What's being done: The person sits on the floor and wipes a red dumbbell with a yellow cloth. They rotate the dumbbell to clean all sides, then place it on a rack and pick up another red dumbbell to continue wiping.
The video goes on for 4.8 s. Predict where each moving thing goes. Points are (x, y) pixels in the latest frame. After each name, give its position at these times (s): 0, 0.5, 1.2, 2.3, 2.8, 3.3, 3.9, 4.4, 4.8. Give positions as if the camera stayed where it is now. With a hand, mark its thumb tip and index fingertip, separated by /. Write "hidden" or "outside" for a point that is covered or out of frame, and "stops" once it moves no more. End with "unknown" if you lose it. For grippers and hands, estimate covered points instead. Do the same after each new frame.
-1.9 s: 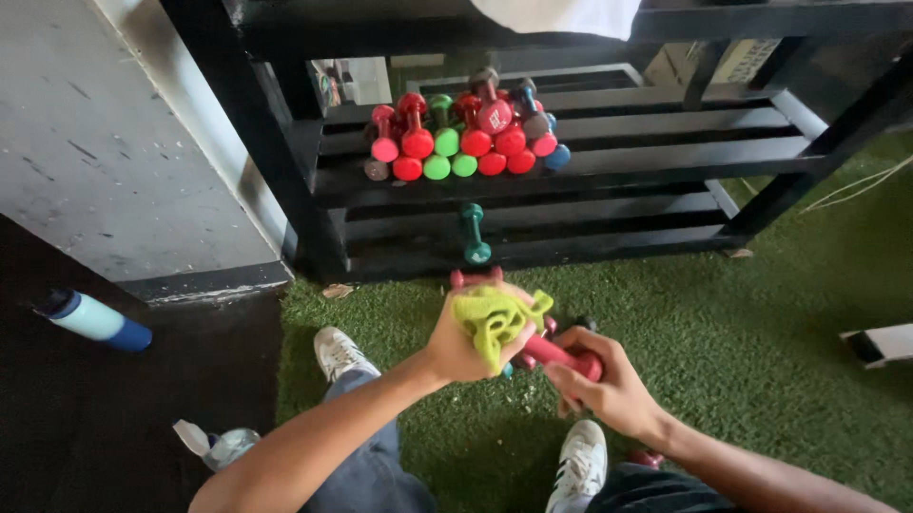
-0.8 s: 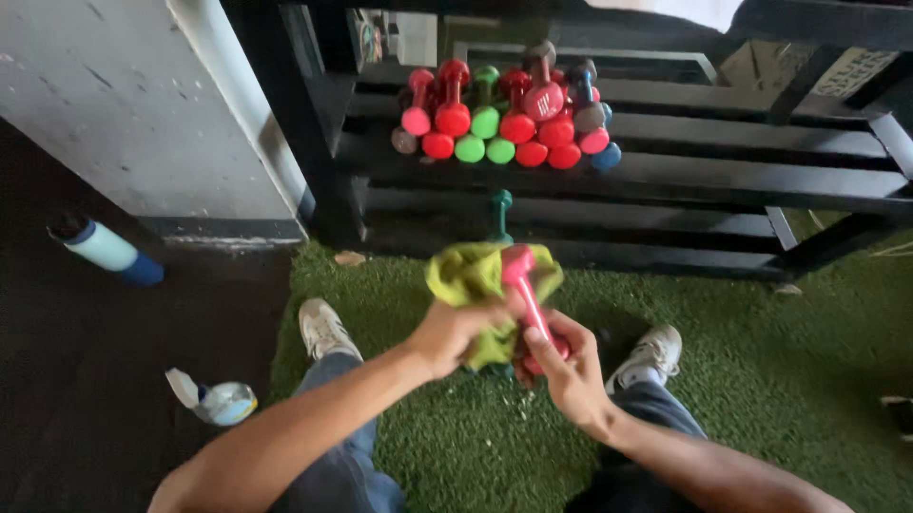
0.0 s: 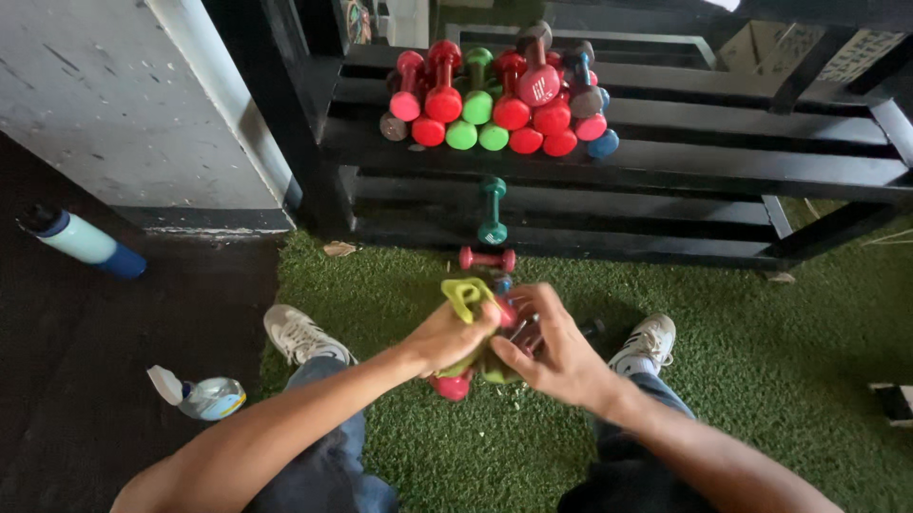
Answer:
pinkish-red dumbbell: (476, 349) (495, 396) (571, 277) (512, 304) (501, 320) (511, 316) (501, 289) (497, 295) (509, 305)
yellow cloth: (469, 313) (506, 365) (444, 265) (447, 271) (442, 282) (446, 297) (437, 272) (432, 273) (445, 281)
left hand: (507, 310)/(504, 328) (518, 446)/(533, 411) (450, 266)/(451, 254) (506, 271)/(489, 273) (495, 314)/(483, 291) (505, 322)/(490, 294) (494, 275)/(482, 269) (479, 279)/(471, 271) (504, 308)/(488, 291)
right hand: (492, 358)/(508, 313) (511, 398)/(501, 330) (616, 287)/(605, 282) (518, 331)/(528, 311) (499, 373)/(517, 325) (567, 287)/(535, 355) (526, 333)/(540, 284) (522, 339)/(543, 291) (559, 289)/(554, 356)

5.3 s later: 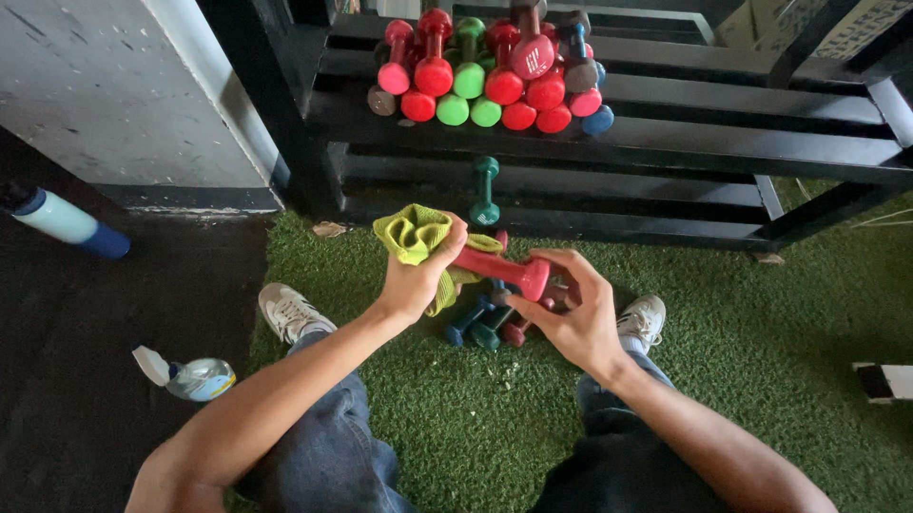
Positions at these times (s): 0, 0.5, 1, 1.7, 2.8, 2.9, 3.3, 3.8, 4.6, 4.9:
pinkish-red dumbbell: (489, 265) (493, 278) (496, 279) (479, 271) (504, 277) (491, 287) (472, 265) (460, 273) (463, 283) (458, 286)
yellow cloth: (421, 242) (427, 257) (433, 259) (415, 246) (472, 289) (467, 302) (449, 278) (428, 273) (431, 271) (424, 274)
left hand: (462, 237)/(460, 235) (486, 273)/(475, 250) (479, 266)/(472, 256) (456, 243)/(450, 242) (488, 278)/(517, 268) (493, 282)/(504, 280) (489, 255)/(483, 257) (478, 261)/(459, 265) (480, 262)/(466, 274) (473, 264)/(460, 275)
right hand: (507, 313)/(529, 263) (539, 270)/(528, 308) (541, 275)/(532, 315) (502, 318)/(519, 272) (527, 319)/(524, 310) (510, 334)/(514, 303) (501, 308)/(501, 307) (482, 309)/(480, 329) (468, 335)/(470, 308) (475, 334)/(475, 325)

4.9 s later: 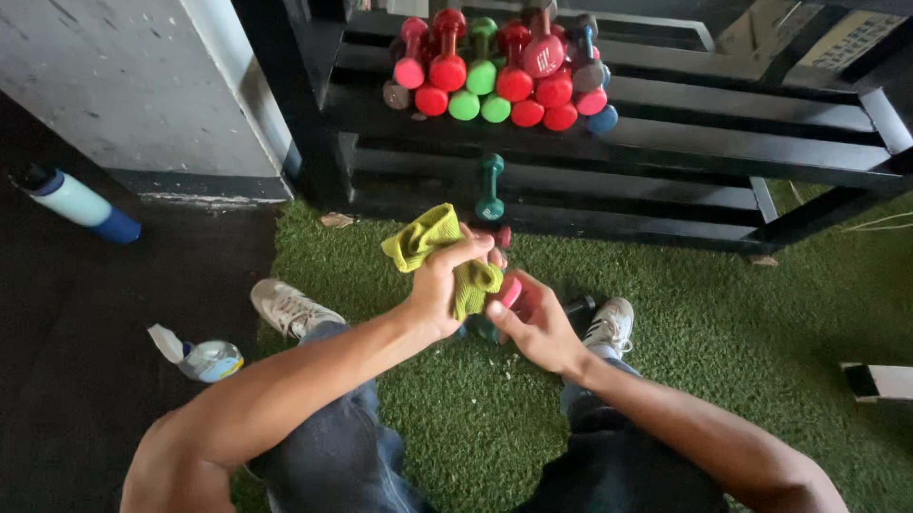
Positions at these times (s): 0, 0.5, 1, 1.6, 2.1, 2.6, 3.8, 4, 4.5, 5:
pinkish-red dumbbell: (475, 268) (470, 268) (467, 271) (500, 258) (511, 246) (529, 254) (499, 280) (505, 275) (506, 271) (493, 263)
yellow cloth: (444, 255) (443, 258) (442, 255) (469, 252) (466, 255) (445, 234) (436, 236) (440, 237) (439, 246) (408, 239)
left hand: (490, 246)/(477, 257) (490, 256)/(479, 264) (480, 243)/(474, 263) (501, 262)/(497, 250) (487, 259)/(496, 248) (438, 220)/(456, 219) (492, 258)/(479, 248) (498, 273)/(483, 258) (503, 269)/(486, 258) (481, 256)/(471, 244)
right hand: (490, 312)/(488, 305) (481, 315)/(481, 301) (514, 276)/(479, 329) (516, 280)/(509, 290) (547, 255)/(546, 283) (572, 268)/(557, 273) (506, 309)/(519, 283) (516, 309)/(529, 288) (526, 300)/(521, 289) (529, 286)/(528, 291)

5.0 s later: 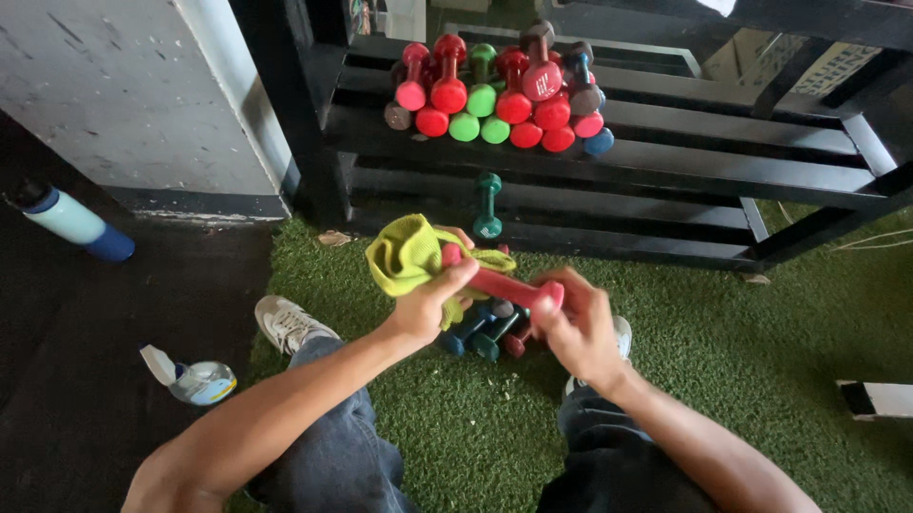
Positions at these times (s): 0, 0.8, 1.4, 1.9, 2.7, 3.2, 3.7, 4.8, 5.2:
pinkish-red dumbbell: (499, 284) (500, 279) (512, 300) (510, 286) (505, 307) (512, 280) (546, 290) (542, 460) (535, 425)
yellow cloth: (415, 259) (416, 255) (437, 274) (438, 255) (451, 282) (436, 249) (453, 258) (461, 460) (465, 418)
left hand: (489, 277)/(478, 265) (472, 261)/(466, 250) (507, 300)/(493, 270) (498, 260)/(486, 257) (510, 309)/(497, 285) (477, 240)/(486, 256) (491, 257)/(515, 266) (534, 449)/(512, 434) (533, 425)/(509, 416)
right hand: (535, 307)/(533, 311) (517, 317)/(520, 293) (565, 279)/(545, 357) (521, 327)/(539, 290) (535, 313)/(524, 349) (530, 322)/(548, 283) (572, 311)/(540, 258) (592, 450)/(544, 444) (569, 423)/(560, 441)

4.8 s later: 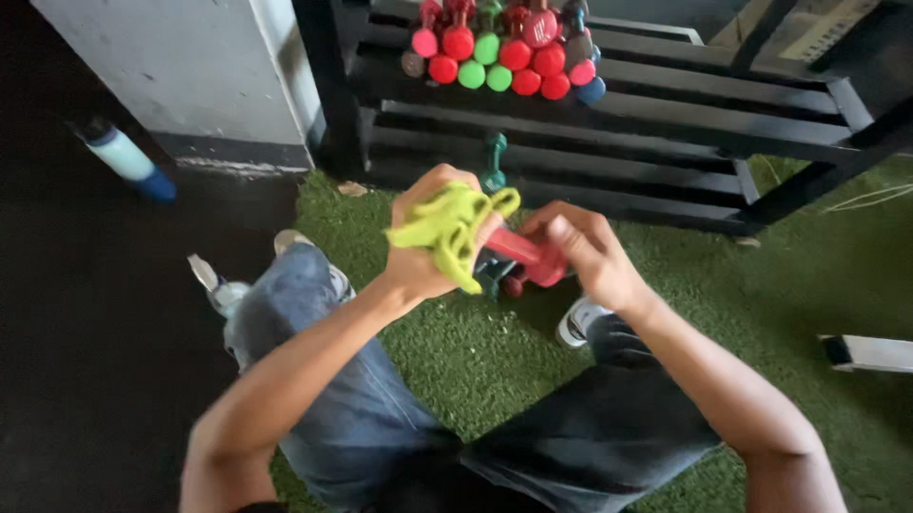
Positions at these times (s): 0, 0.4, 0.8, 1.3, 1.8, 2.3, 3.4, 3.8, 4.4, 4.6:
pinkish-red dumbbell: (509, 245) (510, 255) (505, 281) (500, 281) (511, 281) (501, 269) (498, 274) (498, 278) (490, 294) (500, 310)
yellow cloth: (449, 228) (455, 237) (440, 259) (440, 269) (452, 262) (437, 263) (431, 273) (435, 269) (426, 270) (431, 283)
left hand: (502, 223)/(486, 206) (507, 243)/(489, 237) (485, 265)/(476, 251) (485, 266)/(473, 256) (496, 271)/(480, 253) (485, 265)/(472, 247) (485, 278)/(471, 259) (485, 284)/(467, 265) (476, 286)/(465, 267) (491, 298)/(478, 269)
right hand: (546, 241)/(515, 257) (538, 260)/(532, 283) (520, 314)/(528, 290) (519, 299)/(521, 304) (519, 307)/(530, 305) (536, 268)/(516, 284) (538, 266)/(530, 307) (523, 282)/(520, 291) (513, 348)/(528, 291) (518, 362)/(536, 307)

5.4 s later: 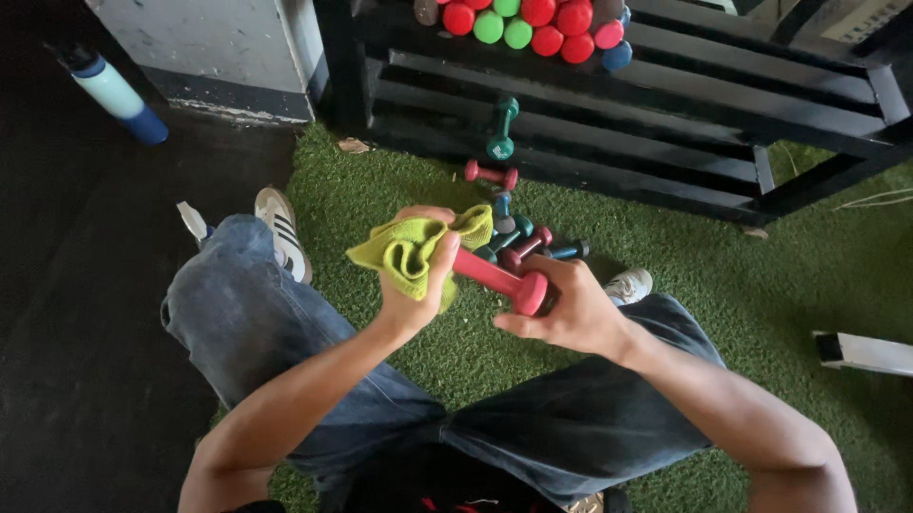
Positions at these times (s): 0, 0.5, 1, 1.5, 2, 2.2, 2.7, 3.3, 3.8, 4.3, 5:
pinkish-red dumbbell: (485, 272) (504, 245) (458, 248) (448, 254) (438, 254) (439, 263) stops
yellow cloth: (412, 252) (438, 242) (440, 255) (432, 264) (422, 268) (423, 270) (414, 265) (417, 277) (408, 279) (414, 277) (416, 272)
left hand: (459, 245)/(450, 232) (461, 235)/(471, 221) (466, 226)/(484, 221) (459, 255)/(460, 249) (431, 247)/(448, 261) (441, 249)/(449, 266) (436, 238)/(432, 253) (451, 252)/(441, 263) (441, 255)/(433, 266) (433, 249)/(432, 261) (427, 242)/(436, 261)
right hand: (495, 330)/(513, 296) (533, 276)/(520, 298) (478, 312)/(490, 274) (513, 256)/(490, 321) (469, 299)/(474, 297) (484, 277)/(472, 314) (485, 266)/(463, 320) (481, 292)/(465, 317) (458, 317)/(455, 289) (472, 297)/(456, 308) (488, 274)/(466, 318)

